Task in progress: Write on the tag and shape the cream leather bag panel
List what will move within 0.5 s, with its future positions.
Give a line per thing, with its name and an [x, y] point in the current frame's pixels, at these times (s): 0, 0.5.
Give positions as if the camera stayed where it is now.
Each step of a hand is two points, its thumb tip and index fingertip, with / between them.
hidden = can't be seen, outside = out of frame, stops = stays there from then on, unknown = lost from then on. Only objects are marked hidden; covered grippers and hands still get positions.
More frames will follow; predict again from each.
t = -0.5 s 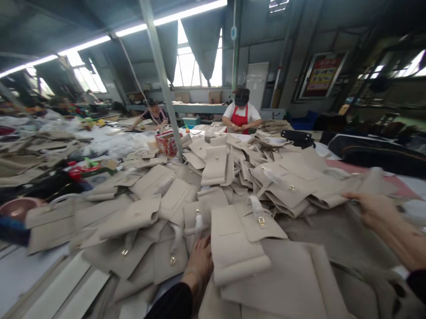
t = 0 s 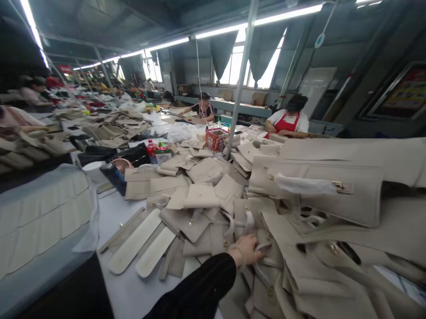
black smartphone: [264, 247] outside
left hand: [266, 256]/[260, 248] [187, 284]/[192, 280]

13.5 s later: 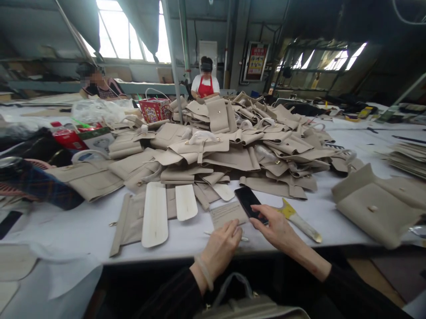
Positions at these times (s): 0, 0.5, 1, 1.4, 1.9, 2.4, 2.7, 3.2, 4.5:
white pen: [238, 237] [234, 235] [239, 231] [247, 205] [236, 211] [233, 213] stops
small beige tag: [228, 214] [227, 215] [227, 215] [224, 211] [218, 207] stops
left hand: [236, 239]/[242, 233] [241, 241]/[244, 243] [234, 237]/[240, 250] [220, 245]/[222, 224] [219, 243]/[219, 222] stops
right hand: [253, 218]/[251, 209] [233, 233]/[231, 232] [234, 224]/[235, 235] [236, 204]/[240, 206] [221, 212]/[223, 213] [220, 214]/[222, 218] stops

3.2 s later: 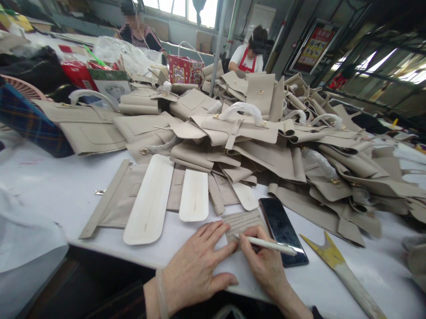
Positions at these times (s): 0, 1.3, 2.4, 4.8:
white pen: [266, 245] [267, 243] [286, 295] hidden
small beige tag: [243, 225] [244, 224] [260, 235] hidden
left hand: [235, 285]/[238, 243] [237, 285]/[238, 246] [240, 287]/[249, 251] unknown
right hand: [242, 236]/[244, 244] [245, 235]/[246, 244] [261, 264]/[254, 263] unknown

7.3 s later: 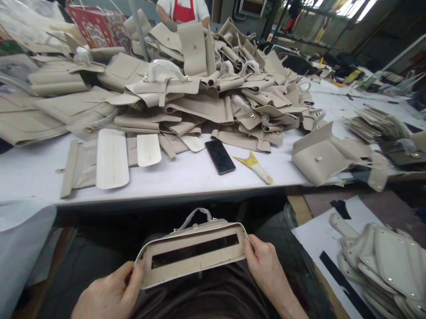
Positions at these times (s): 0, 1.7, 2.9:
cream leather bag with slotted opening: [194, 253] hidden [171, 314]
long cream panel with beige lining: [113, 159] [82, 158] [205, 220]
left hand: [138, 272]/[139, 281] [28, 162]/[59, 168] [137, 289]/[134, 278]
right hand: [244, 237]/[245, 254] [124, 184]/[117, 166] [216, 274]/[214, 236]

